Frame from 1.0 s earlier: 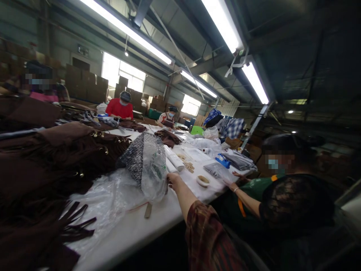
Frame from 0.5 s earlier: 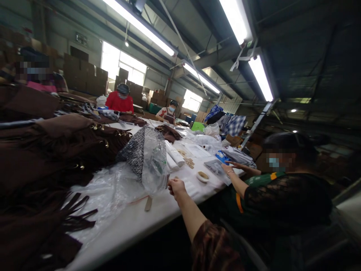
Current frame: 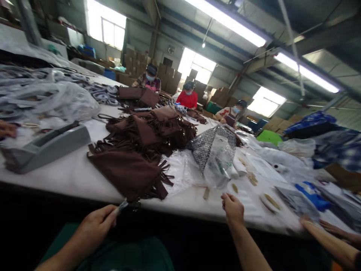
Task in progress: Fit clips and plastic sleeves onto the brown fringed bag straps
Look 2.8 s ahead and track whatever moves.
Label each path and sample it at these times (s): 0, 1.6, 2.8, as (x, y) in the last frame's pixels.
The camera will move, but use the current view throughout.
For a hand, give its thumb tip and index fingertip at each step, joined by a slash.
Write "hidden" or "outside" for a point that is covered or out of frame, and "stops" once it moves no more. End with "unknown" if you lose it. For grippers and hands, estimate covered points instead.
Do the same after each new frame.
short plastic-sleeved zipper pull: (122, 205) (119, 209) (114, 217)
right hand: (222, 192)/(221, 196) (120, 218)/(120, 219) (118, 217)/(114, 210)

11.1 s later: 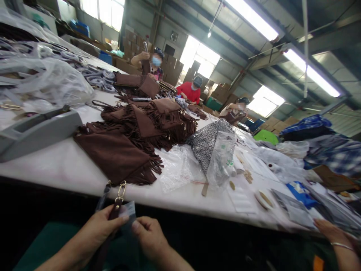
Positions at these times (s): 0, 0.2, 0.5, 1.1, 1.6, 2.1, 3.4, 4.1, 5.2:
brown strap with gold clip: (116, 209) (115, 211) (110, 214) (113, 208) (117, 208) (120, 207) (113, 212) (118, 211) (123, 206)
long clear plastic sleeve: (130, 224) (128, 221) (133, 234) (135, 240) (130, 246) (129, 246) (127, 247) (124, 245) (128, 225)
left hand: (133, 213)/(128, 210) (131, 215)/(127, 213) (119, 229)/(116, 232) (119, 220)/(120, 219) (123, 209)/(123, 207) (127, 210)/(126, 210) (122, 226)/(124, 217) (122, 219)/(124, 218) (119, 200)/(122, 201)
right hand: (130, 224)/(126, 225) (129, 211)/(125, 216) (134, 219)/(132, 220) (135, 226)/(136, 228) (130, 233)/(129, 235) (128, 235)/(129, 235) (125, 244)/(127, 229) (122, 236)/(125, 221) (124, 194)/(126, 192)

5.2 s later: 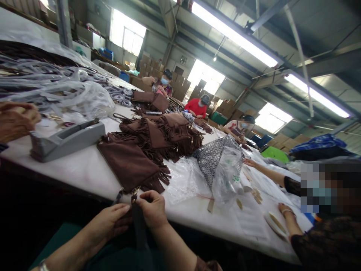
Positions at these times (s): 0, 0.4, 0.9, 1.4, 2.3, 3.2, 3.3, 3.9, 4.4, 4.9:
long clear plastic sleeve: (140, 230) (139, 230) (131, 229) (128, 230) (126, 228) (137, 224) (137, 224) (141, 223) (137, 224) (140, 218)
left hand: (135, 203)/(135, 206) (137, 208)/(136, 203) (135, 208)/(134, 212) (127, 211)/(128, 217) (128, 202)/(131, 205) (136, 207)/(136, 204) (135, 204)/(136, 205) (135, 206)/(142, 204) (136, 195)/(137, 199) (141, 186)/(140, 188)
right hand: (138, 199)/(140, 198) (139, 201)/(137, 202) (130, 224)/(129, 228) (134, 211)/(133, 224) (136, 201)/(137, 211) (134, 235)/(132, 236) (135, 235)/(133, 237) (137, 234)/(135, 231) (129, 249)/(133, 233) (129, 237)/(133, 236)

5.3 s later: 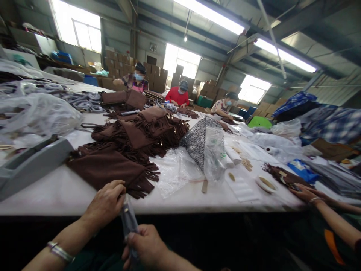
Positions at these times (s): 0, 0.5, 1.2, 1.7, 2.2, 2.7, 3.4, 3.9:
brown strap with gold clip: (129, 217) (125, 226) (120, 224) (119, 226) (120, 228) (116, 237) (92, 242) (90, 249)
long clear plastic sleeve: (130, 224) (127, 233) (122, 230) (120, 229) (121, 235) (116, 241) (94, 236) (90, 249)
left hand: (124, 194)/(125, 193) (114, 202)/(117, 201) (109, 203)/(117, 199) (105, 207)/(108, 202) (119, 213)/(121, 217) (118, 232)/(124, 242) (97, 242)/(96, 260) (101, 245)/(97, 261)
right hand: (124, 232)/(125, 241) (122, 251)/(125, 256) (125, 225)/(122, 239) (124, 219)/(117, 232) (118, 235)/(118, 240) (109, 265)/outside (98, 244)/(98, 239) (94, 245)/(97, 241)

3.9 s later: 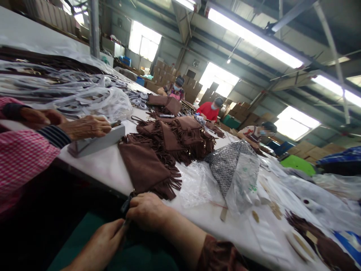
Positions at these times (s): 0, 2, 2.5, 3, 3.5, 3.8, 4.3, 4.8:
brown strap with gold clip: (126, 223) hidden hidden (144, 207) (137, 215) stops
long clear plastic sleeve: (126, 223) hidden hidden (146, 203) (139, 210) stops
right hand: (129, 221)/(130, 219) (251, 191)/(249, 194) (250, 201)/(249, 206) (229, 211)/(225, 213) (138, 219)/(136, 222) (135, 220)/(137, 225) (131, 219)/(132, 223) (131, 216)/(131, 221)

